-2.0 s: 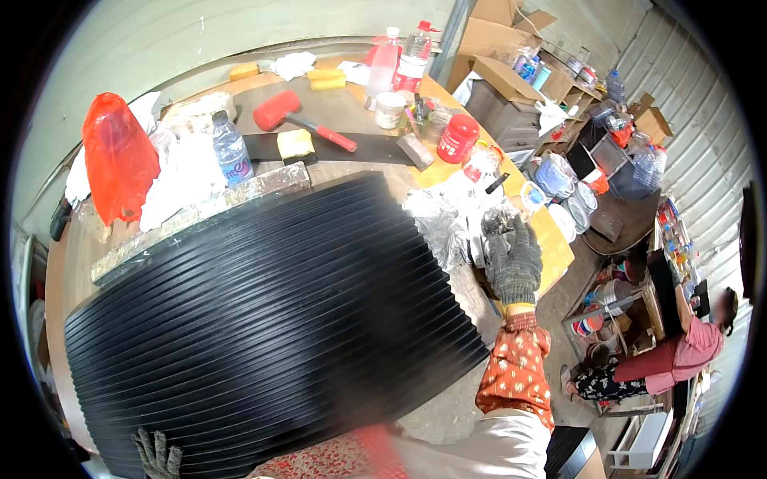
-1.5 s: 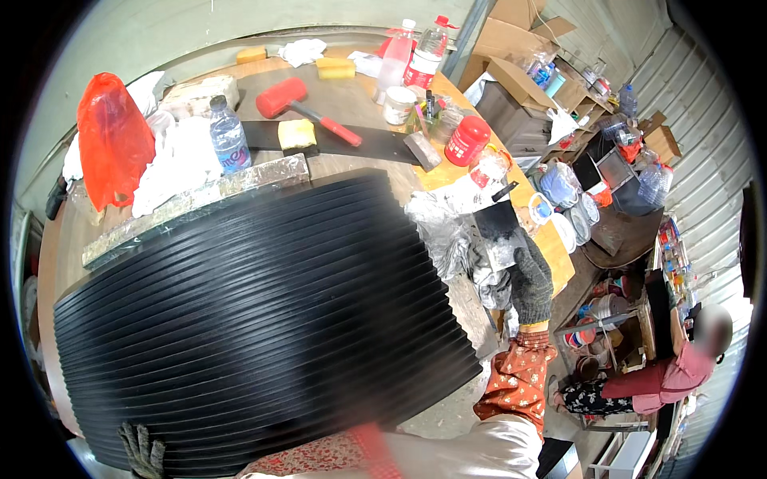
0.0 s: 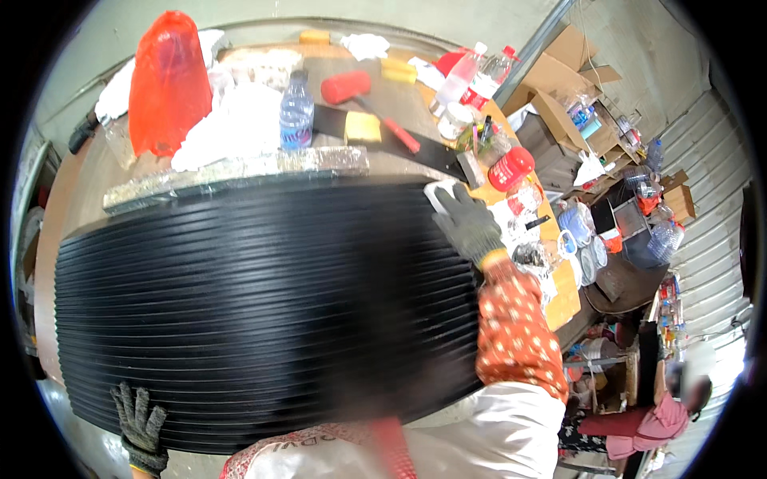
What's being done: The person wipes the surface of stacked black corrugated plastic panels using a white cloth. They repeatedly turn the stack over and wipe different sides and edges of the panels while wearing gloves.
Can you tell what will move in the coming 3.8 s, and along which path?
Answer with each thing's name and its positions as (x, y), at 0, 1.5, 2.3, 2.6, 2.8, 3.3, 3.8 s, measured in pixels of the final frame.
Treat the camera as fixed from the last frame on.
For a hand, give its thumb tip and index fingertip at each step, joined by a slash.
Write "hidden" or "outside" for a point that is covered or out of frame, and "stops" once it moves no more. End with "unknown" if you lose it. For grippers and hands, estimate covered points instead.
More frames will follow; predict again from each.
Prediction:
white sanding block: (441, 195) (488, 413) (553, 344) (533, 342) (497, 301) (494, 428) (488, 378)
left hand: (161, 432)/(159, 407) (165, 431)/(167, 412) (169, 437)/(160, 408) (161, 429)/(158, 400) (115, 286)/(111, 252) unknown
right hand: (438, 220)/(440, 192) (477, 436)/(488, 411) (544, 360)/(554, 340) (529, 355)/(543, 336) (491, 323)/(505, 295) (477, 440)/(495, 418) (475, 399)/(491, 376)

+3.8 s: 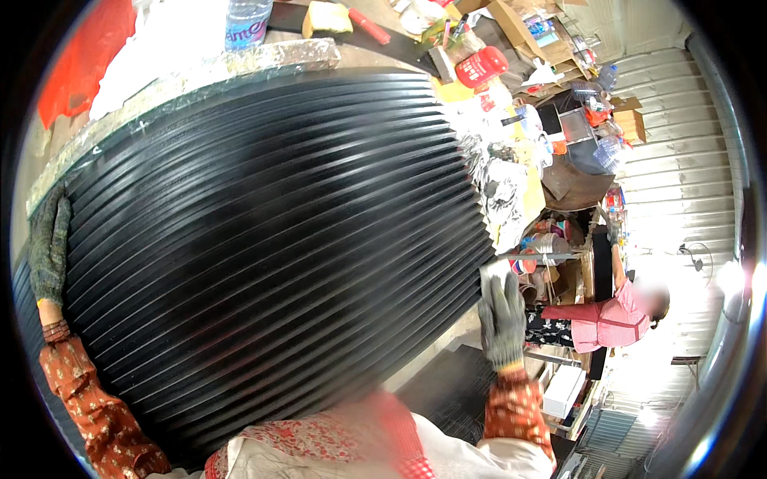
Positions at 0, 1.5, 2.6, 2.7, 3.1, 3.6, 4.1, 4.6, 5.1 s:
white sanding block: (495, 279) (345, 70) (356, 140) (402, 232) (445, 251) (334, 183) (406, 258) (289, 203) (424, 290)
left hand: (65, 213)/(62, 192) (74, 206)/(67, 188) (82, 203)/(70, 185) (85, 198)/(73, 179) (87, 196)/(74, 179) (82, 203)/(68, 187) (88, 195)/(74, 177) stops
right hand: (486, 302)/(497, 276) (355, 97)/(347, 64) (361, 183)/(344, 143) (404, 279)/(392, 238) (439, 297)/(436, 254) (342, 234)/(318, 192) (405, 311)/(394, 271) (308, 260)/(281, 217) (415, 337)/(406, 300)

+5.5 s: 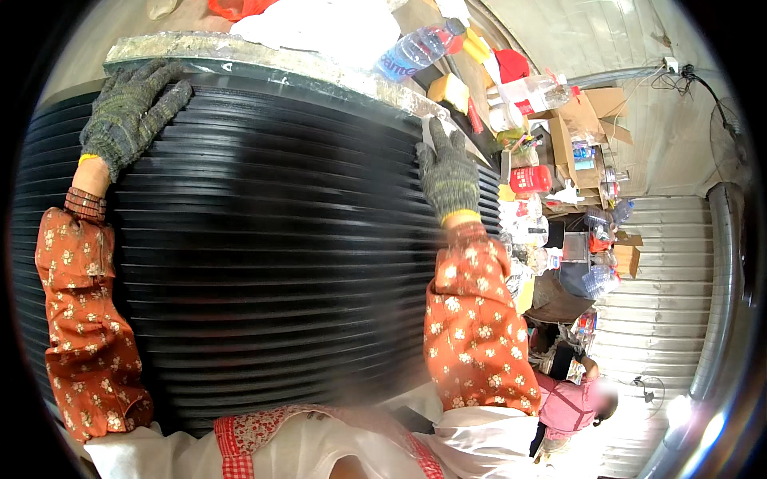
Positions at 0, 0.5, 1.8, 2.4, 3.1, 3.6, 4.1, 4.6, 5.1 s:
white sanding block: (436, 129) (436, 386) (417, 231) (390, 386) (379, 413) (308, 175) (330, 242) (386, 323) (324, 181)
left hand: (179, 95)/(169, 65) (153, 109)/(158, 69) (208, 416)/(210, 391) (185, 410)/(203, 387) (208, 428)/(237, 424) (89, 94)/(97, 76) (85, 94)/(92, 75) (85, 102)/(91, 79) (86, 107)/(91, 82)
right hand: (425, 153)/(435, 124) (414, 409)/(425, 389) (405, 260)/(409, 216) (373, 418)/(379, 390) (352, 430)/(382, 411) (288, 219)/(306, 166) (294, 277)/(313, 235) (359, 351)/(389, 320) (305, 219)/(317, 175)

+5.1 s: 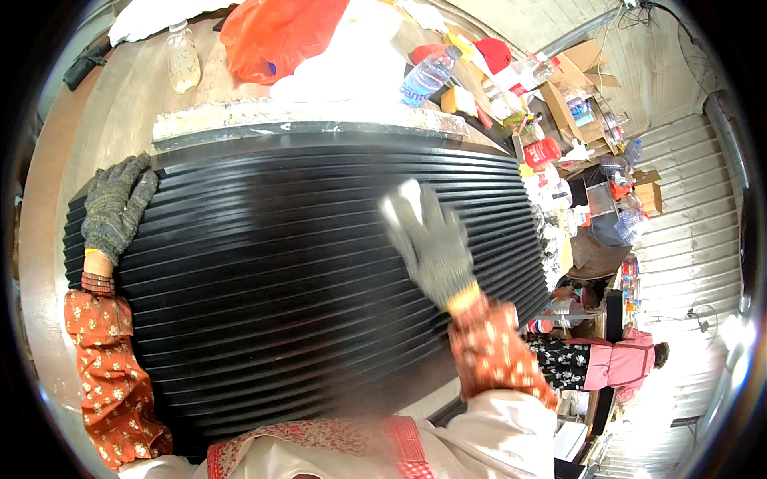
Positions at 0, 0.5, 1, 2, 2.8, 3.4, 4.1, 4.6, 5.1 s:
white sanding block: (403, 202) (449, 292) (389, 256) (365, 271) (301, 130) (424, 415) (377, 132) (356, 282) (424, 342)
left hand: (149, 182)/(142, 158) (157, 178)/(147, 155) (153, 180)/(142, 158) (160, 177)/(145, 156) (164, 173)/(148, 152) (160, 179)/(145, 154) (107, 424)/(91, 400) (176, 448)/(185, 441) (169, 436)/(175, 431)
right hand: (394, 234)/(396, 199) (434, 324)/(446, 289) (380, 289)/(382, 250) (358, 305)/(358, 266) (298, 151)/(307, 122) (408, 423)/(422, 402) (371, 148)/(380, 118) (356, 323)/(343, 282) (409, 374)/(411, 339)

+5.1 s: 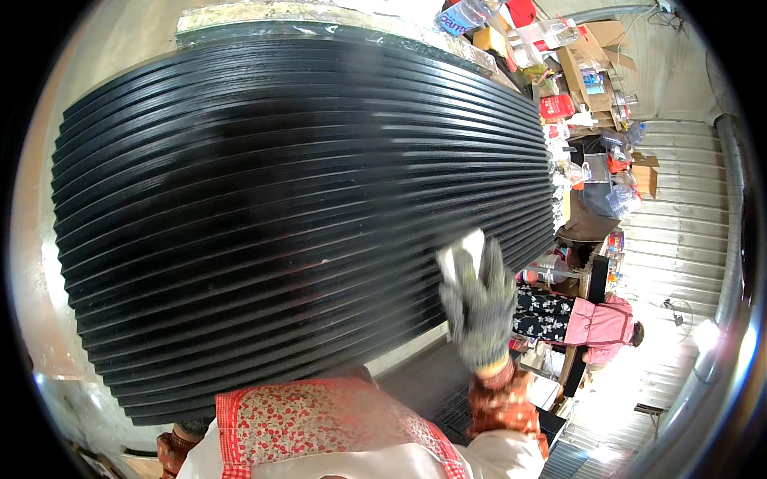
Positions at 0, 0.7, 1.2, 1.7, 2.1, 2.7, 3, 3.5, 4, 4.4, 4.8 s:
white sanding block: (463, 255) (474, 198) (461, 208) (519, 212) (462, 131) (322, 54) (378, 317) (315, 60) (354, 336) (295, 131) (243, 110)
left hand: (163, 385)/(169, 378) (164, 380)/(162, 374) (164, 371)/(161, 365) (153, 365)/(148, 356) (131, 357)/(125, 345) (77, 116)/(82, 91) (89, 110)/(96, 89) (95, 109)/(100, 90) stops
right hand: (443, 289)/(452, 251) (468, 216)/(477, 187) (450, 231)/(460, 198) (507, 224)/(520, 201) (453, 151)/(468, 116) (308, 84)/(320, 45) (355, 352)/(368, 313) (297, 94)/(315, 48) (333, 366)/(337, 330) (284, 184)/(279, 128) (228, 153)/(232, 105)

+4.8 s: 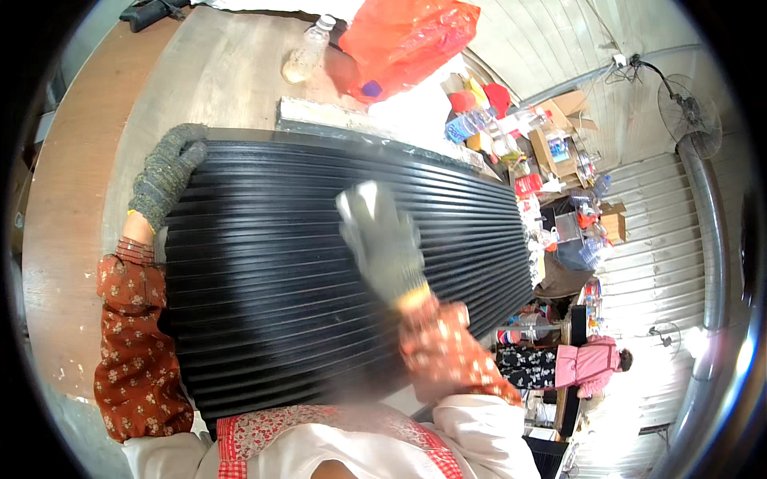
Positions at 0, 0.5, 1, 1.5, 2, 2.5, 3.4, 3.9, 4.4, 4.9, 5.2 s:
white sanding block: (360, 202) (415, 326) (349, 158) (423, 387) (350, 129) (375, 393) (332, 352) (328, 223) (326, 319) (308, 189) (282, 170)
left hand: (200, 148)/(202, 134) (199, 147)/(203, 130) (207, 150)/(211, 133) (151, 238)/(154, 208) (197, 393)/(190, 371) (193, 381)/(191, 345) (225, 392)/(188, 356) (219, 392)/(201, 353) (242, 422)/(264, 413) (243, 445)/(271, 435) (241, 446)/(265, 433)
right hand: (345, 230)/(351, 197) (397, 358)/(408, 325) (335, 184)/(339, 155) (410, 405)/(419, 387) (336, 144)/(347, 116) (367, 417)/(360, 386) (331, 388)/(323, 357) (319, 251)/(325, 214) (311, 351)/(312, 317) (296, 226)/(296, 184) (271, 202)/(278, 165)

